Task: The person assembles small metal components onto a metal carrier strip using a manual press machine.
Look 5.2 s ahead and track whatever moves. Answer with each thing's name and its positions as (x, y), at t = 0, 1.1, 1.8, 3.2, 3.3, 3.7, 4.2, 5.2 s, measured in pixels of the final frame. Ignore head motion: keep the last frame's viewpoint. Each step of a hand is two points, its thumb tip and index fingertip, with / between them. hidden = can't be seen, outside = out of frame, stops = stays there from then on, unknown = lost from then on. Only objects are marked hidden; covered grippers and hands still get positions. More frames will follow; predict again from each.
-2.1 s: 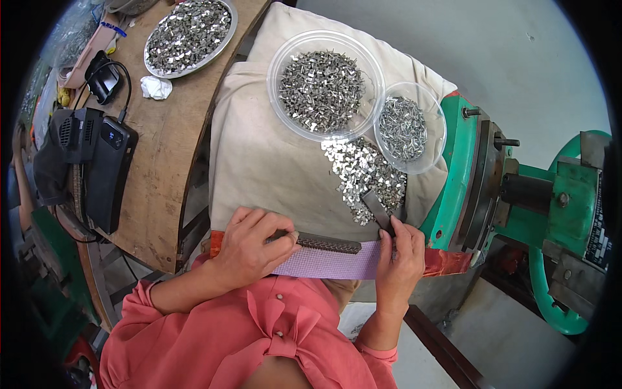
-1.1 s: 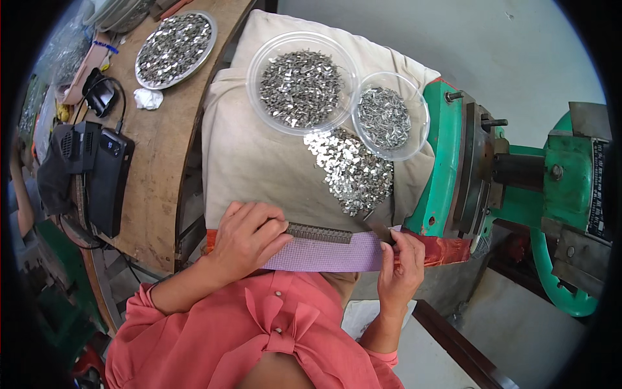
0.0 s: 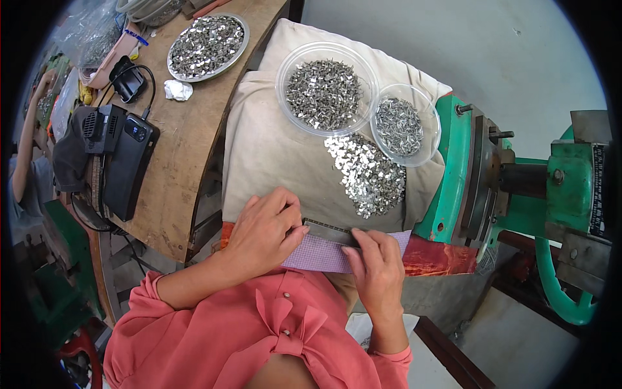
slotted dark metal carrier bar: (316, 225) (342, 239) (469, 239) (475, 221) (475, 222) (473, 222) (475, 217) (470, 208)
flat metal cover strip: (333, 234) (348, 240) (469, 242) (477, 221) (477, 221) (476, 222) (478, 218) (472, 208)
left hand: (300, 233)/(292, 228) (310, 227)/(325, 217) (474, 216)/(476, 211) (456, 221)/(476, 215) (457, 220)/(476, 216) (453, 217)/(477, 217) (448, 220)/(478, 214) (447, 228)/(471, 177)
right hand: (350, 250)/(358, 232) (357, 259)/(373, 251) (457, 256)/(470, 256) (484, 209)/(480, 203) (484, 210)/(479, 204) (484, 206)/(478, 202) (487, 208)/(479, 201) (525, 288)/(535, 286)

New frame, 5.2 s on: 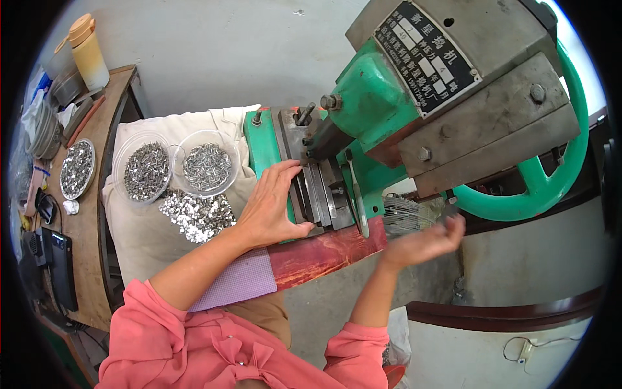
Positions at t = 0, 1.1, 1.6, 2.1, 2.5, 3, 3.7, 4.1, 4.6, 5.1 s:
slotted dark metal carrier bar: (317, 194) (334, 166) (331, 167) (330, 159) (334, 160) (344, 159) (327, 161) (329, 163) (327, 166) (324, 196)
flat metal cover strip: (320, 193) (335, 164) (332, 165) (331, 157) (336, 158) (346, 157) (329, 159) (331, 161) (329, 166) (326, 194)
green press handwheel: (531, 167) (514, 196) (529, 214) (525, 201) (514, 201) (515, 203) (502, 200) (510, 201) (493, 194) (514, 193)
steel sliding die block: (321, 194) (339, 165) (333, 167) (334, 158) (339, 161) (349, 159) (328, 163) (331, 163) (329, 168) (325, 194)
left hand: (307, 224)/(299, 168) (324, 191)/(317, 140) (318, 190)/(308, 138) (326, 189)/(315, 140) (327, 186)/(318, 136) (336, 184)/(329, 136) (320, 187)/(310, 139) (322, 187)/(312, 140) (320, 189)/(308, 136) (313, 224)/(305, 168)
right hand: (439, 228)/(455, 217) (581, 168)/(574, 172) (601, 162)/(596, 164) (604, 162)/(599, 163) (587, 161)/(581, 162) (580, 163)/(572, 164) (565, 172)/(555, 179) (582, 159)/(575, 162) (553, 177)/(542, 191) (555, 175)/(547, 182)

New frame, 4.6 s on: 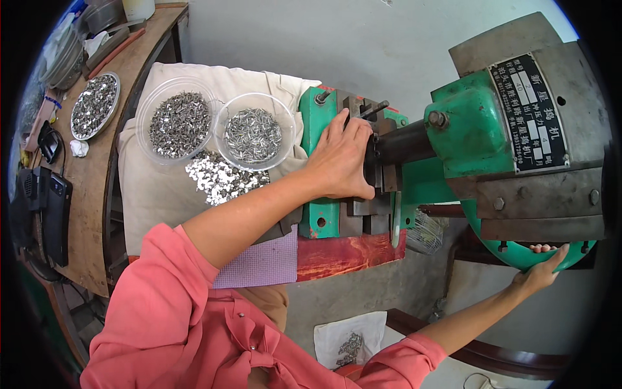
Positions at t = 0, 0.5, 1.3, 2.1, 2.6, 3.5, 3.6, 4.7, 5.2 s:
slotted dark metal carrier bar: (377, 167) (370, 198) (366, 207) (376, 207) (376, 209) (345, 272) (333, 275) (203, 235) (203, 230)
flat metal cover strip: (379, 168) (373, 197) (370, 207) (378, 205) (378, 208) (343, 270) (332, 273) (194, 230) (280, 250)
green press handwheel: (525, 249) (534, 252) (553, 247) (519, 233) stops
steel sliding die block: (384, 173) (381, 200) (379, 210) (374, 206) (373, 210) (355, 220) stops
left hand: (364, 189)/(367, 132) (349, 223)/(359, 164) (343, 232)/(354, 175) (356, 243)/(371, 173) (350, 235)/(371, 173) (262, 265)/(267, 251) (256, 263)/(262, 250) (196, 236)/(204, 227) (194, 241)/(203, 223)
right hand: (566, 245)/(553, 252) (568, 242)/(559, 245) (526, 249)/(516, 241) (396, 201)/(391, 204) (368, 237)/(383, 238) (355, 296)/(350, 294) (347, 296)/(341, 294) (212, 245)/(216, 230) (273, 254)/(279, 241)

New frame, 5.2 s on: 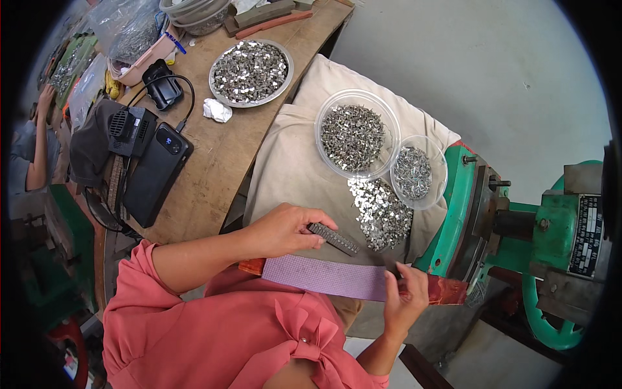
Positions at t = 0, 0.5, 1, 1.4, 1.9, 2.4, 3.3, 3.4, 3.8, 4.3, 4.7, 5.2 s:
slotted dark metal carrier bar: (332, 238) (332, 239) (328, 237) (329, 260) (337, 248) (359, 107) (337, 265) (336, 264) (343, 259) stops
left hand: (321, 246)/(333, 230) (320, 245)/(324, 230) (320, 244)/(325, 229) (326, 243)/(325, 256) (324, 243)/(332, 249) (351, 120)/(353, 103) (333, 259)/(338, 268) (333, 259)/(335, 269) (327, 229)/(325, 221) (333, 234)/(350, 224) (331, 217)/(341, 208) (330, 242)/(342, 232)
right hand: (384, 274)/(395, 266) (390, 275)/(402, 268) (330, 250)/(341, 231) (335, 270)/(339, 257) (349, 277)/(379, 259) (361, 284)/(391, 271) (343, 277)/(359, 261) (339, 273)/(349, 257) (348, 272)/(355, 258) (362, 240)/(369, 226) (359, 238)/(365, 222) (357, 246)/(360, 231)

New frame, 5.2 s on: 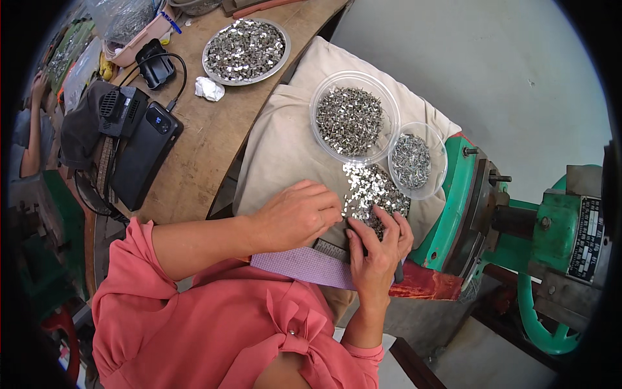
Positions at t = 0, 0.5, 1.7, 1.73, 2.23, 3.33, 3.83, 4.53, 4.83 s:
left hand: (323, 229)/(336, 219) (326, 221)/(337, 215) (312, 213)/(314, 208) (311, 214)/(314, 210) (316, 219)/(323, 217) (313, 212)/(313, 205) (311, 225)/(309, 220) (319, 250)/(317, 242) (318, 251)/(321, 241)
right hand: (351, 235)/(354, 219) (363, 234)/(371, 217) (339, 222)/(340, 220) (339, 222)/(340, 220) (331, 255)/(333, 251) (334, 253)/(335, 248) (339, 221)/(341, 218) (337, 257)/(340, 255) (347, 239)/(351, 233)

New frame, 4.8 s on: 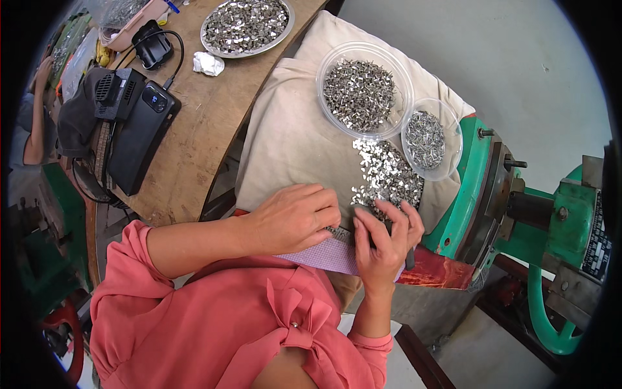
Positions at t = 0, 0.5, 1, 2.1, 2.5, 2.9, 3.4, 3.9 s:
left hand: (326, 235)/(329, 224) (328, 239)/(330, 231) (329, 197)/(330, 192) (329, 197)/(332, 191) (334, 216)/(334, 210) (334, 237)/(334, 230) (331, 241)/(337, 228) (313, 233)/(322, 221)
right hand: (357, 222)/(360, 216) (355, 214)/(359, 211) (352, 239)/(356, 236) (357, 214)/(358, 209) (356, 214)/(361, 211) (357, 244)/(360, 239) (360, 212)/(363, 208) (358, 240)/(362, 238)

